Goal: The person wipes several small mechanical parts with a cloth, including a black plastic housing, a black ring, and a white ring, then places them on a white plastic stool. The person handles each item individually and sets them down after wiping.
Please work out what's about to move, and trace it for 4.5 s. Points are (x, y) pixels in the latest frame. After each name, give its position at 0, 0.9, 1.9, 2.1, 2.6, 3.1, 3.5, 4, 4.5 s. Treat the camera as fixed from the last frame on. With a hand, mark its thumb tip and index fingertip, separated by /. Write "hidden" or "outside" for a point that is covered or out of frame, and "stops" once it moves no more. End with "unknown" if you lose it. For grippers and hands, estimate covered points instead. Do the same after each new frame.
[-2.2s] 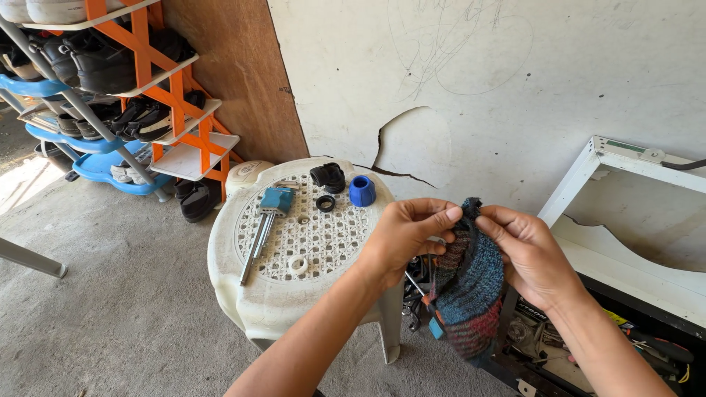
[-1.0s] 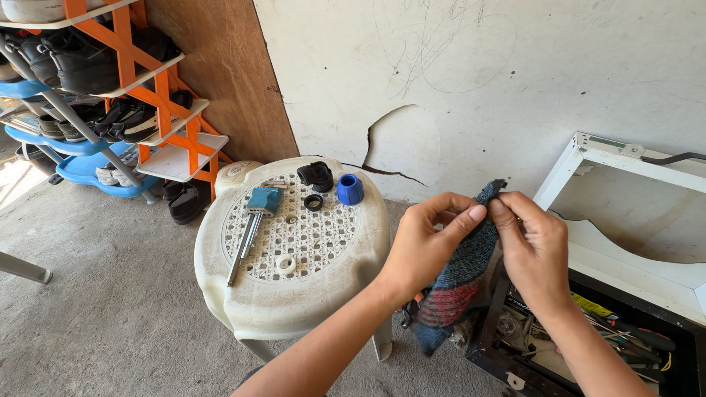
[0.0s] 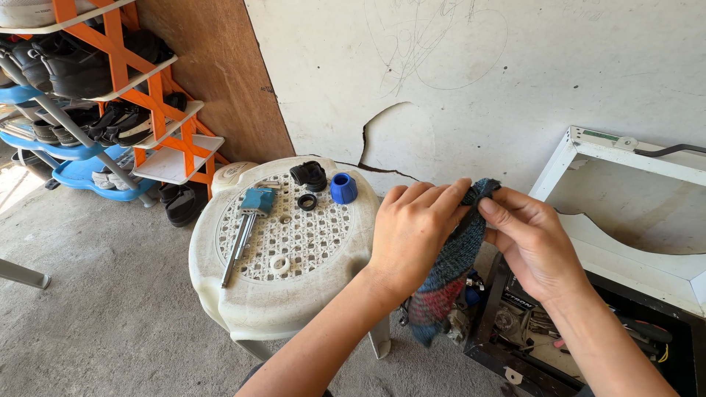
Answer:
striped knitted cloth: (450, 267) (462, 261) (469, 256) (468, 247) (464, 280) (477, 242) (456, 268) (478, 254) (460, 260)
left hand: (468, 208)/(466, 176) (476, 216)/(472, 184) (480, 200)/(457, 193) (470, 192)/(453, 198) (461, 205)/(450, 192) (437, 195)/(448, 197) (459, 217)/(456, 189) (448, 206)/(449, 199) (448, 208)/(453, 208)
right hand: (490, 202)/(474, 203) (503, 202)/(482, 196) (477, 226)/(467, 210) (473, 221)/(463, 205) (471, 222)/(457, 210) (490, 199)/(486, 200) (480, 208)/(461, 209) (489, 199)/(482, 201) (465, 199)/(455, 204)

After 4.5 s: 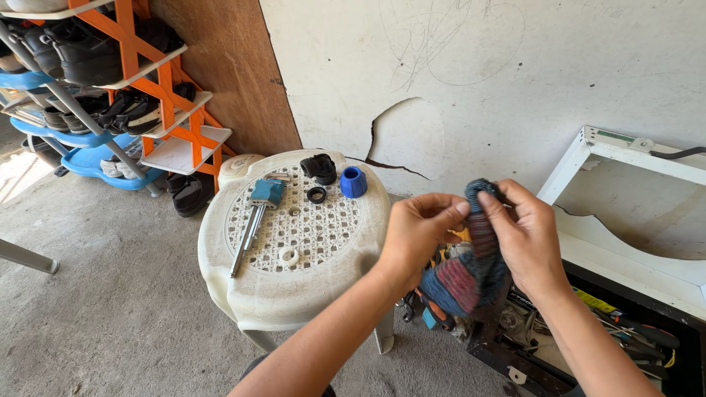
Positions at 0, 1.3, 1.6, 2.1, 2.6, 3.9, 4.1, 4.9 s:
striped knitted cloth: (474, 260) (491, 260) (487, 255) (472, 266) (448, 272) (446, 250) (436, 239) (476, 266)
thin black ring: hidden (474, 200) (469, 200) (460, 201) hidden hidden hidden (317, 214)
white plastic ring: (289, 256) (289, 256) (289, 256) (289, 256) (289, 256) (324, 214) (367, 206) (465, 187)
left hand: (464, 206)/(468, 206) (464, 205)/(465, 208) (472, 212)/(473, 214) (453, 204)/(458, 208) (412, 190)/(405, 191) (336, 222)/(339, 209) (368, 206)/(379, 192) (454, 174)/(457, 181)
right hand: (482, 197)/(471, 202) (523, 179)/(508, 187) (485, 196)/(479, 194) (492, 187)/(477, 193) (447, 217)/(442, 217) (476, 202)/(471, 196) (478, 189)/(474, 185) (502, 189)/(494, 184)

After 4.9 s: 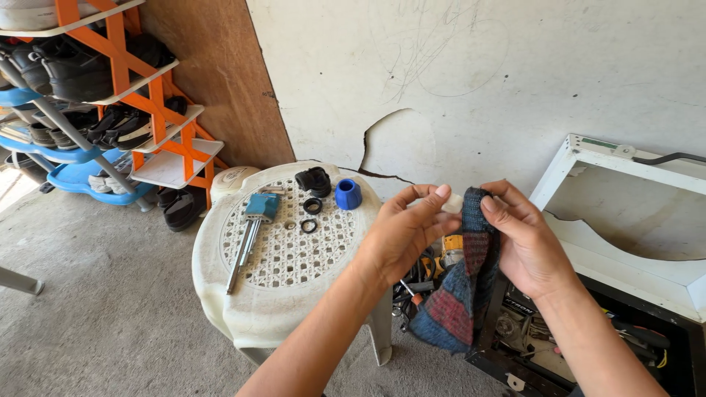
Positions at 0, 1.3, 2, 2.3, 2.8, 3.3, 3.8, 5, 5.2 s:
striped knitted cloth: (466, 278) (464, 255) (493, 251) (496, 252) (484, 271) (478, 283) (485, 282) (494, 278) (496, 274)
white plastic ring: (452, 203) hidden (442, 204) (472, 213) (475, 215) (474, 221) (482, 223) (489, 216) (485, 217)
left hand: (442, 188)/(445, 194) (431, 207)/(421, 204) (445, 209)/(446, 191) (470, 222)/(470, 207) (473, 224)/(470, 211) (477, 230)/(474, 212) (483, 230)/(480, 211) stops
right hand: (488, 202)/(481, 197) (495, 230)/(481, 225) (543, 195)/(538, 197) (505, 204)/(497, 204) (493, 218)/(488, 209) (489, 225)/(497, 221) (497, 221)/(508, 220) (511, 219)/(513, 210) (502, 223)/(505, 213)

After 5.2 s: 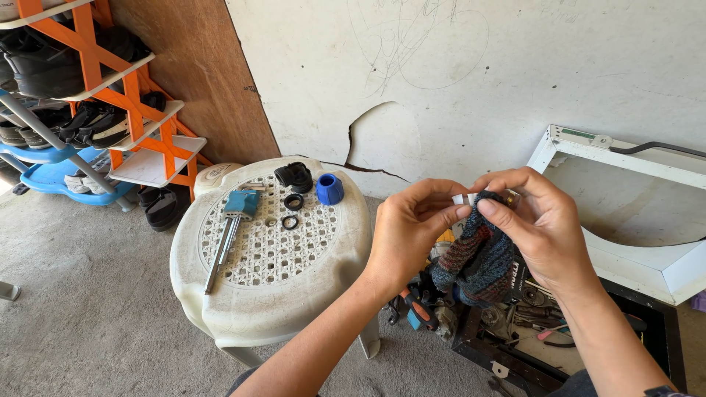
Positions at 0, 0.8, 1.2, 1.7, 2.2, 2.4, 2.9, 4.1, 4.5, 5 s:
striped knitted cloth: (480, 256) (467, 267) (464, 276) (460, 274) (467, 264) (470, 267) (482, 251) (477, 263) (464, 257) (471, 257)
white plastic ring: (464, 198) (458, 208) (452, 211) (461, 205) (465, 202) (475, 202) stops
left hand: (465, 211)/(465, 196) (459, 216)/(464, 196) (458, 218)/(460, 199) (461, 215)/(464, 199) (464, 211)/(467, 195) (466, 208)/(472, 192) (468, 200)/(472, 188) (469, 206)/(474, 198) (461, 199)/(471, 195) (456, 195)/(464, 189)
right hand: (486, 205)/(488, 196) (477, 207)/(489, 202) (471, 214)/(481, 213) (480, 210)/(491, 207) (484, 207)/(498, 206) (494, 202)/(508, 202) (492, 200)/(501, 197) (489, 207)/(508, 204) (496, 203)/(517, 198) (485, 208)/(503, 203)

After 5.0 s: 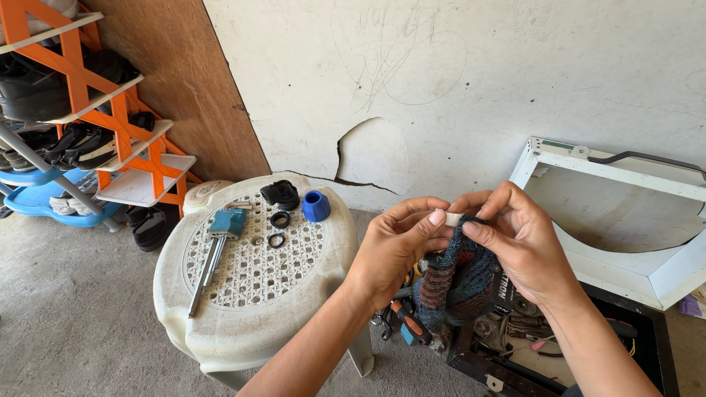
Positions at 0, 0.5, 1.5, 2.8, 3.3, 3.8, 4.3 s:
white plastic ring: (453, 219) (449, 221) (447, 212) (448, 210) (447, 209) (453, 216) (442, 208)
right hand: (468, 226)/(484, 221) (464, 233)/(484, 225) (469, 220)/(486, 215) (466, 221)/(481, 217) (463, 221)/(480, 219) (469, 220)/(488, 218) (458, 223)/(455, 206)

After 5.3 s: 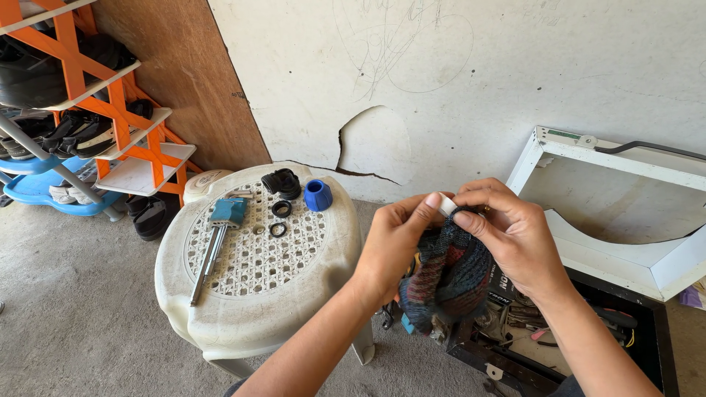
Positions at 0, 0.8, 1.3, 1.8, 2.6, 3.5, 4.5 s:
striped knitted cloth: (448, 273) (459, 256) (454, 269) (451, 258) (479, 248) (458, 277) (473, 285)
white plastic ring: (447, 205) (434, 202) (449, 206) (446, 203) (442, 198) (462, 205) (458, 214)
left hand: (437, 198)/(454, 201) (422, 189)/(445, 205) (438, 196)/(457, 207) (426, 191)/(454, 203) (444, 203)/(450, 181) (463, 221)/(460, 187) (463, 228)/(456, 204)
right hand: (458, 220)/(452, 209) (487, 199)/(477, 189) (465, 216)/(456, 205) (480, 205)/(473, 200) (538, 168)/(521, 167) (483, 220)/(457, 204) (480, 223)/(464, 214)

